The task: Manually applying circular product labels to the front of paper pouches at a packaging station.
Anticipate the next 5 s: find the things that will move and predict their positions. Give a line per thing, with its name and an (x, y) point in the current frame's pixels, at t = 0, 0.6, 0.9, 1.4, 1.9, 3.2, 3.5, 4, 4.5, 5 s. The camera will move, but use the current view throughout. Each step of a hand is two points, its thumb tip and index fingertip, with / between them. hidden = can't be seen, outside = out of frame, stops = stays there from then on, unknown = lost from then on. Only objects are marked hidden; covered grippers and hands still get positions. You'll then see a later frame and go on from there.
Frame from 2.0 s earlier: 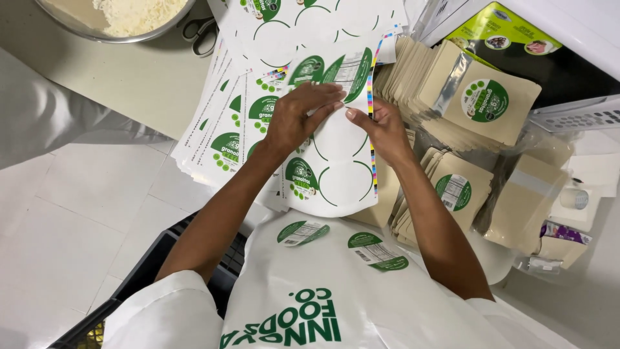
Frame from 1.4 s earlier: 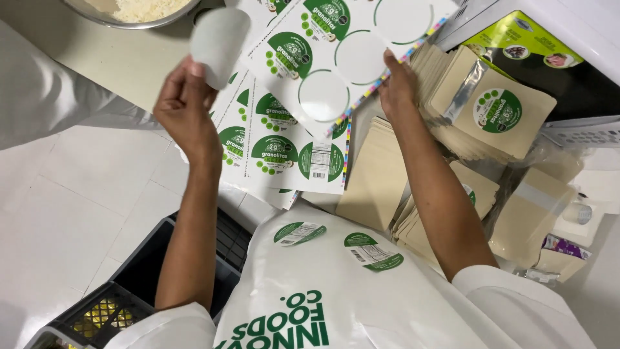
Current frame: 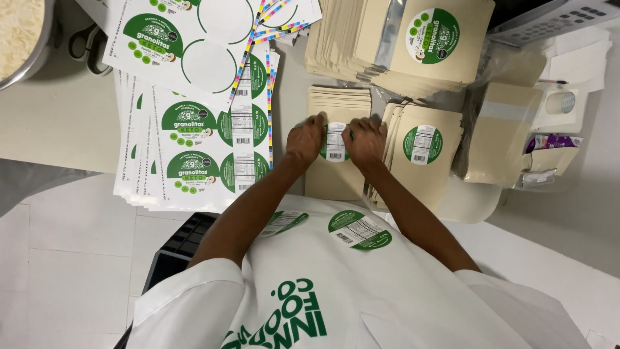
round green nutrition label: (335, 142) (338, 142) (387, 133) (419, 147) (419, 147) hidden hidden hidden hidden hidden
round green nutrition label: (283, 223) (283, 223) (283, 223) (286, 174) (338, 142) (420, 146) (420, 146) (420, 146) (420, 146) hidden
round green nutrition label: (359, 230) (359, 230) (359, 230) (359, 230) (359, 230) (365, 212) (344, 154) (337, 140) (337, 140) (419, 143)
tan paper pouch: (337, 158) (341, 158) (389, 145) (418, 159) (418, 159) hidden hidden hidden hidden hidden
tan paper pouch: hidden hidden (337, 151) (337, 151) (337, 151) (421, 158) (419, 158) (419, 158) (419, 158) hidden
tan paper pouch: hidden hidden hidden hidden hidden (340, 146) (340, 146) (340, 146) (340, 152) (418, 154)
left hand: (324, 130)/(320, 125) (321, 117)/(322, 110) (283, 169)/(276, 168) (272, 157)/(274, 156) (323, 127)/(320, 128) (356, 192)/(356, 185) (333, 136)/(329, 140) (324, 130)/(322, 120) (318, 117)/(318, 113) (274, 186)/(246, 148)
right hand: (347, 125)/(351, 130) (346, 166)/(356, 138) (411, 149)/(414, 148) (377, 143)/(368, 151) (354, 124)/(357, 133) (444, 156)/(462, 153) (360, 139)/(355, 148) (349, 125)/(353, 127) (333, 177)/(329, 158) (439, 163)/(465, 156)

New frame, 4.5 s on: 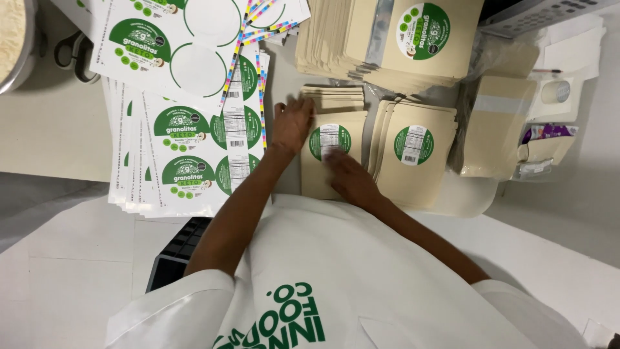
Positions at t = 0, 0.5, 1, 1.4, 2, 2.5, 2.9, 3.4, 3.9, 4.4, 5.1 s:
white sheet of green round labels: (207, 128) (207, 128) (225, 133) (229, 133) (246, 133) (251, 155) (269, 132) (255, 132) (247, 155) (232, 156) (213, 22)
round green nutrition label: (329, 142) (412, 142) (406, 170) (406, 170) (406, 170) (406, 170) (406, 170) (406, 170) (406, 170) (406, 170) hidden
round green nutrition label: (236, 174) (236, 174) (265, 168) (268, 163) (346, 257) (347, 229) stops
round green nutrition label: (235, 128) (235, 128) (235, 128) (235, 128) (235, 128) (277, 137) (238, 123) (267, 228) stops
round green nutrition label: (238, 79) (238, 79) (238, 79) (238, 79) (238, 79) (238, 79) (238, 79) (238, 79) (271, 75) (251, 69) (86, 106)
tan paper pouch: (332, 155) (414, 149) (416, 162) stops
left hand: (310, 119)/(310, 114) (269, 190)/(238, 153) (268, 174)/(268, 162) (267, 179)/(269, 173) (311, 293)/(330, 267) (276, 171)/(278, 160) (187, 163)/(193, 150) (241, 166)/(228, 124) (278, 110)/(274, 84) (259, 102)/(259, 90) (42, 141)/(40, 124)
right hand: (328, 178)/(323, 159) (433, 160)/(459, 152) (279, 172)/(273, 167) (274, 181)/(273, 174) (290, 146)/(292, 139) (281, 172)/(278, 161) (314, 152)/(310, 143) (293, 126)/(286, 109) (270, 105)/(271, 101) (259, 113)/(261, 118) (266, 44)/(271, 47)

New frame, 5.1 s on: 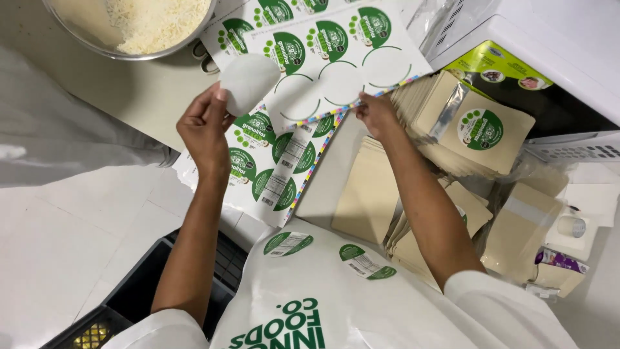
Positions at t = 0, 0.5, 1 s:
round green nutrition label: (249, 82) (380, 177) (400, 181)
left hand: (221, 92)/(218, 81) (361, 200)/(353, 153) (372, 177)/(365, 177)
right hand: (359, 94)/(360, 97) (389, 175)/(382, 186) (399, 182)/(398, 195)

